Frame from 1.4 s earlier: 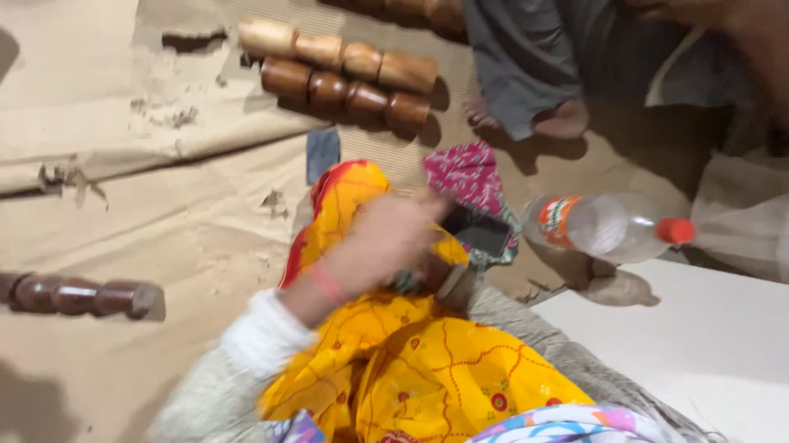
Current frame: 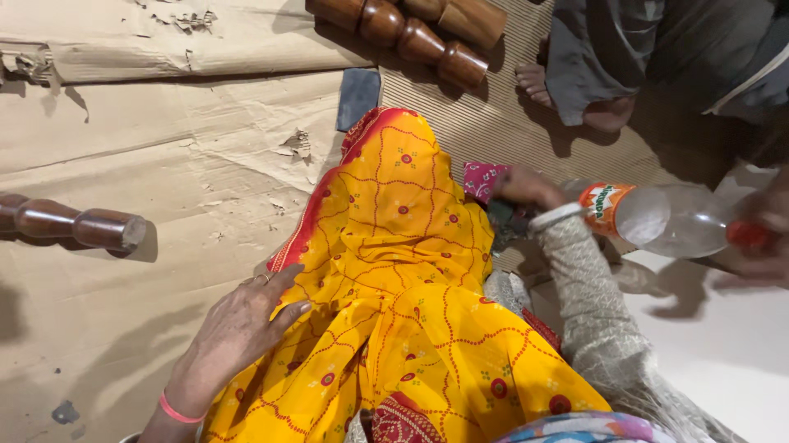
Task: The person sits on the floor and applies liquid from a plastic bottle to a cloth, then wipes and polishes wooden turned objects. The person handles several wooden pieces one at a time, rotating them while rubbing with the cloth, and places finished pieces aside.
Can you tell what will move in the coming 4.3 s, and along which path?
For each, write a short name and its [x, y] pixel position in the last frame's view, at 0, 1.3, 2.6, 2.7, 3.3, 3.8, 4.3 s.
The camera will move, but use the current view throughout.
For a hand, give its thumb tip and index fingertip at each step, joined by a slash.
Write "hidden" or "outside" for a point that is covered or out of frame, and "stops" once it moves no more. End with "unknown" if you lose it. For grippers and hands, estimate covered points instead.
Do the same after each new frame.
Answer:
dark brown turned wooden leg: [43, 218] [43, 218] [43, 218] [43, 218] [50, 201] [102, 225] [62, 290]
dark green patterned rag: [505, 221] [486, 235] [409, 183] [400, 192] [385, 149] [387, 148] [317, 192]
pink patterned cloth: [486, 181] [539, 218] hidden hidden hidden hidden hidden
left hand: [304, 307]/[295, 267] [281, 337]/[279, 296] [280, 314]/[265, 301] [227, 297]/[217, 289] [116, 182]/[84, 224] [86, 212]/[128, 190] [198, 281]/[150, 257]
right hand: [493, 193]/[495, 193] [499, 236]/[511, 230] [400, 135]/[381, 165] [384, 143]/[364, 171] [376, 113]/[354, 138] [376, 110]/[354, 138] [320, 128]/[277, 155]

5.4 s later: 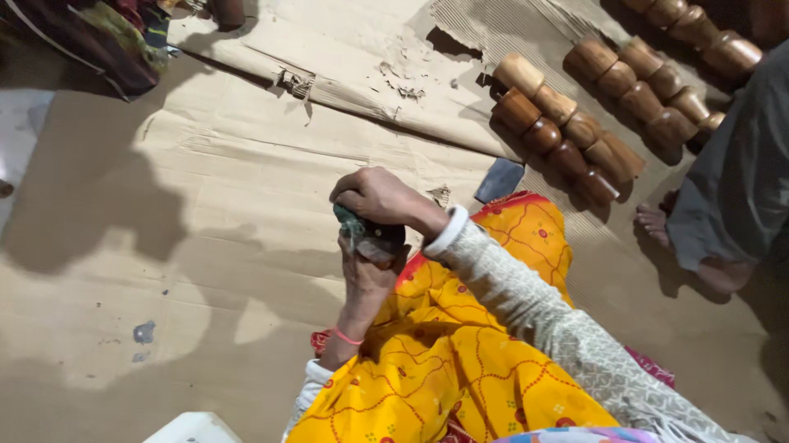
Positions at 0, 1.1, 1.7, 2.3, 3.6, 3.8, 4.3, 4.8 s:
dark brown turned wooden leg: [376, 244] hidden [389, 254] [377, 249] [295, 303] [270, 307] [266, 305] [286, 305]
dark green patterned rag: [355, 224] [412, 219] [472, 208] [374, 222] [364, 262] [359, 260] [336, 241] [297, 248]
left hand: [405, 247]/[353, 216] [416, 252]/[385, 213] [435, 246]/[386, 202] [423, 251]/[367, 217] [320, 283]/[314, 288] [270, 269]/[276, 274] [250, 283]/[257, 290] [293, 270]/[283, 266]
right hand: [340, 192]/[331, 193] [357, 228]/[351, 200] [496, 186]/[484, 167] [373, 202]/[362, 218] [337, 271]/[315, 254] [299, 266]/[293, 257] [313, 228]/[307, 211] [306, 220]/[298, 204]

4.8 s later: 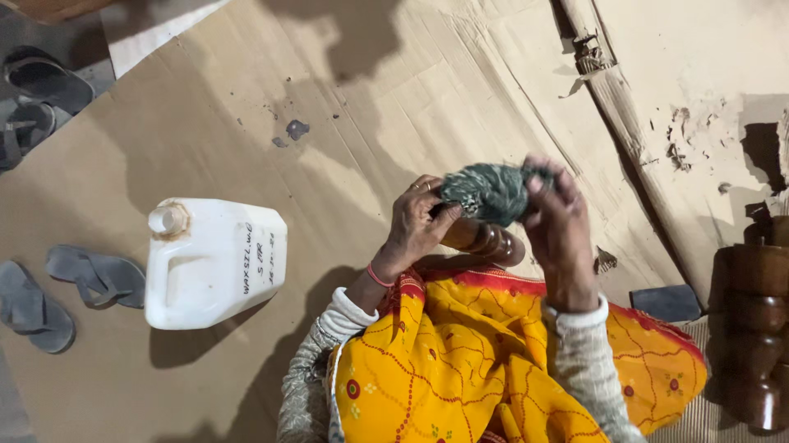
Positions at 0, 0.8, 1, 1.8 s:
dark green patterned rag: [493, 192] [541, 219] [565, 218] [540, 182]
left hand: [468, 204]/[465, 193] [504, 222]/[489, 172] [482, 202]/[471, 167] [451, 183]/[450, 174]
right hand: [532, 181]/[531, 160] [605, 229]/[576, 208] [618, 216]/[590, 201] [576, 176]/[556, 177]

